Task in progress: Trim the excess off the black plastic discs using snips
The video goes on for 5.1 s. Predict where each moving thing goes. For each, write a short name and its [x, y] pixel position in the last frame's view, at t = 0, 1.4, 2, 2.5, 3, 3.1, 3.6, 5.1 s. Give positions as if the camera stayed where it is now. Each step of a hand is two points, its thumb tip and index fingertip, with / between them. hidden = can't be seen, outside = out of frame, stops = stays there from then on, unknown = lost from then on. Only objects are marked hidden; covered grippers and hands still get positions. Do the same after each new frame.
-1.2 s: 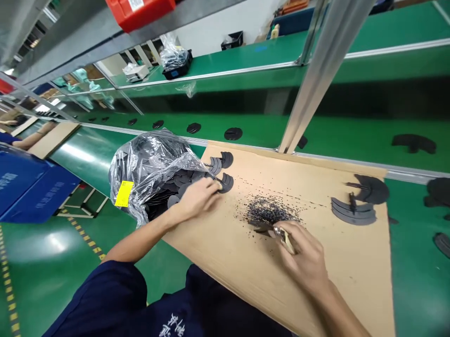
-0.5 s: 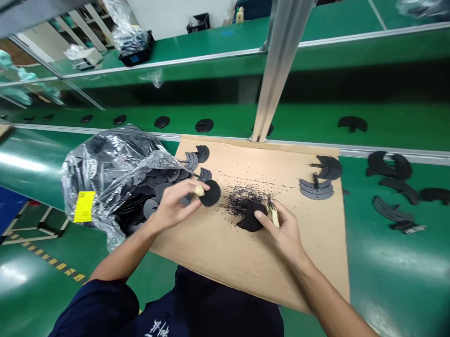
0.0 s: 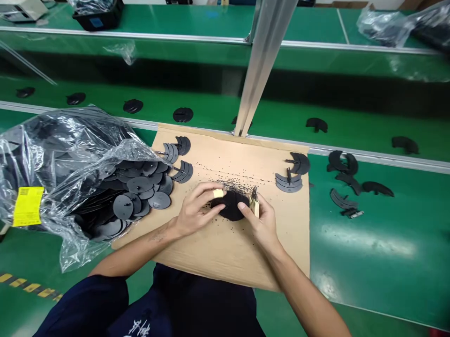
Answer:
snips with pale yellow handles: [255, 203] [250, 208] [249, 208] [248, 210] [248, 216] [248, 217] [245, 219] [240, 221]
round black plastic disc: [224, 203] [225, 203] [226, 204] [226, 205] [224, 208] [223, 209] [221, 211] [220, 212]
black crescent plastic piece: [236, 207] [232, 206] [232, 206] [230, 207] [229, 210] [228, 210] [225, 212] [224, 214]
left hand: [222, 203]/[225, 192] [224, 201]/[227, 185] [224, 204]/[231, 188] [222, 206]/[232, 195] [226, 211]/[228, 197] [226, 213]/[229, 198] [223, 217]/[229, 202] [223, 217]/[229, 202]
right hand: [238, 201]/[242, 198] [234, 202]/[238, 201] [234, 203]/[237, 201] [234, 205]/[236, 201] [234, 210]/[236, 210] [234, 211]/[236, 211] [231, 213]/[231, 213] [231, 215]/[226, 212]

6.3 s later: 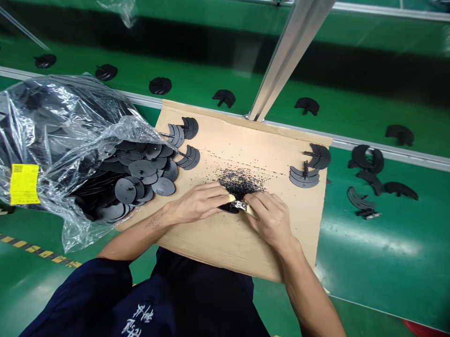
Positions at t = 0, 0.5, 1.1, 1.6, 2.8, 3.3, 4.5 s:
snips with pale yellow handles: [243, 206] [242, 207] [246, 214] [249, 218] [251, 218] [253, 219] [270, 210]
round black plastic disc: [229, 206] [228, 207] [228, 208] [230, 210] [226, 210] [226, 224] [230, 200]
black crescent plastic piece: [231, 207] [230, 208] [231, 209] [233, 211] [230, 211] [226, 224] [233, 201]
left hand: [228, 206]/[233, 203] [227, 209]/[230, 204] [230, 211]/[241, 199] [230, 209]/[241, 201] [232, 220]/[239, 202] [231, 217]/[234, 214] [227, 201]/[230, 201]
right hand: [246, 200]/[242, 198] [247, 201]/[239, 201] [236, 210]/[235, 205] [242, 212]/[236, 208] [241, 211]/[236, 209] [236, 216]/[236, 215] [253, 202]/[250, 199]

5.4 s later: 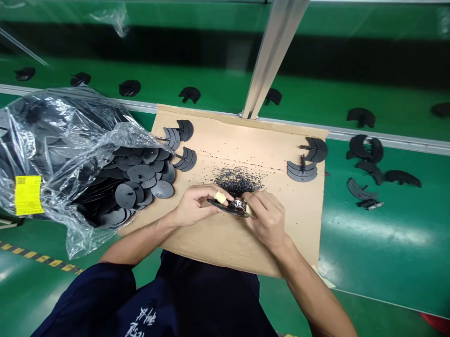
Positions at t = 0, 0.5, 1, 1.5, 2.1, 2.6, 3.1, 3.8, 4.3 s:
snips with pale yellow handles: [243, 206] [248, 202] [256, 193] [258, 191] [255, 196] [247, 212] [251, 206] [263, 198] [258, 200]
round black plastic disc: [227, 207] [228, 211] [210, 174] [124, 46] [140, 76] stops
black crescent plastic piece: [229, 208] [231, 212] [212, 174] [124, 46] [140, 76] stops
black crescent plastic piece: [190, 94] [190, 94] [190, 94] [190, 94] [191, 92] [232, 199] [237, 193] [240, 199] [238, 196]
round black plastic disc: hidden hidden hidden hidden hidden hidden [161, 151] [231, 192] [231, 192]
left hand: [227, 210]/[227, 205] [227, 213]/[227, 209] [207, 153]/[223, 160] [165, 71]/[160, 66] [193, 88]/[190, 82] [224, 199]/[236, 200] [152, 149]/[158, 153] [232, 191]/[233, 179] [233, 191]/[235, 177]
right hand: [243, 198]/[240, 197] [246, 198]/[240, 197] [255, 191]/[250, 184] [254, 189]/[251, 182] [255, 192]/[249, 185] [245, 205]/[235, 201] [243, 201]/[240, 198] [247, 195]/[248, 193] [242, 195]/[246, 192]

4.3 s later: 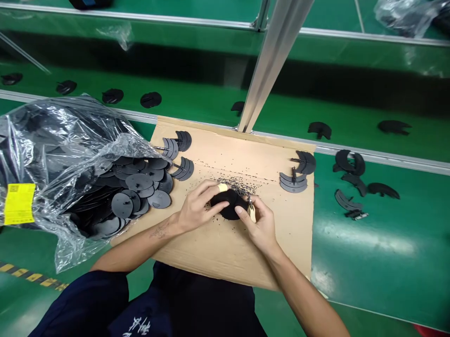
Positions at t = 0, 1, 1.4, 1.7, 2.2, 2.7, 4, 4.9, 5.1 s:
snips with pale yellow handles: [251, 210] [246, 215] [248, 220] [247, 221] [246, 221] [251, 220] [240, 216] [238, 219] [235, 220]
black crescent plastic piece: [233, 206] [228, 206] [228, 211] [227, 212] [226, 213] [227, 212] [222, 213] [231, 205] [230, 204]
round black plastic disc: [226, 202] [225, 205] [225, 210] [225, 211] [224, 212] [224, 211] [220, 213] [230, 205] [229, 204]
left hand: [228, 201]/[230, 188] [228, 208]/[234, 199] [229, 217]/[236, 202] [229, 215]/[235, 200] [228, 216]/[235, 206] [229, 222]/[234, 202] [228, 220]/[231, 211] [223, 206]/[229, 204] [217, 203]/[224, 203]
right hand: [236, 205]/[240, 202] [237, 210]/[235, 206] [238, 213]/[234, 211] [236, 213]/[234, 212] [236, 214]/[233, 212] [236, 213]/[237, 213] [238, 210]/[232, 207] [240, 211]/[231, 208] [237, 212]/[229, 209]

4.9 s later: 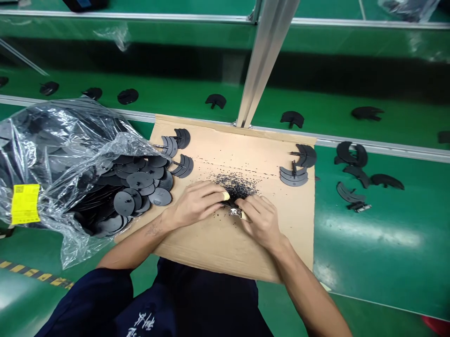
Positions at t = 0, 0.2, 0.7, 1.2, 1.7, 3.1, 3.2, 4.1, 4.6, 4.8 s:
snips with pale yellow handles: [239, 213] [236, 214] [249, 204] [249, 204] [246, 206] [243, 206] [243, 206] [245, 207] [246, 204] [247, 203]
left hand: [223, 201]/[229, 199] [217, 198]/[225, 198] [216, 195]/[224, 187] [215, 197]/[226, 191] [216, 201]/[227, 194] [222, 207]/[227, 198] [222, 206]/[227, 198] [224, 209]/[226, 200] [218, 201]/[226, 195] [217, 198]/[225, 194]
right hand: [240, 205]/[231, 203] [237, 207]/[230, 204] [240, 203]/[240, 189] [244, 201]/[240, 184] [244, 202]/[238, 187] [241, 204]/[234, 189] [241, 203]/[234, 189] [243, 204]/[234, 188] stops

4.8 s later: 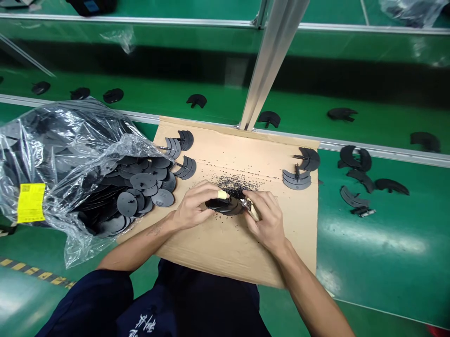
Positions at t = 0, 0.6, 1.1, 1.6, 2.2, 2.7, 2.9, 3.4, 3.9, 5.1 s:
snips with pale yellow handles: [250, 206] [250, 206] [244, 211] [243, 215] [258, 210] [248, 217] [249, 219] [240, 222] [251, 203] [246, 214]
black crescent plastic piece: [226, 204] [223, 204] [227, 212] [226, 213] [225, 212] [214, 209] [216, 211] [223, 215] [176, 90] [176, 90]
round black plastic disc: [224, 204] [222, 204] [225, 212] [224, 213] [223, 212] [213, 209] [214, 211] [222, 215] [176, 90] [176, 90]
black crescent plastic piece: [197, 100] [197, 100] [197, 100] [197, 100] [197, 100] [197, 100] [197, 100] [197, 100] [206, 103] [219, 222]
left hand: [220, 200]/[228, 197] [222, 201]/[227, 196] [225, 212]/[232, 205] [227, 218]/[233, 208] [227, 215]/[231, 205] [228, 210]/[231, 204] [229, 211]/[231, 204] [227, 198]/[225, 201] [209, 95]/[209, 95] [180, 171]/[181, 175]
right hand: [249, 205]/[240, 190] [249, 203]/[241, 191] [245, 205]/[238, 197] [241, 205]/[237, 199] [250, 202]/[244, 199] [238, 211]/[236, 210] [239, 212]/[235, 211] [246, 213]/[233, 209] [257, 202]/[248, 192] [237, 209]/[234, 207]

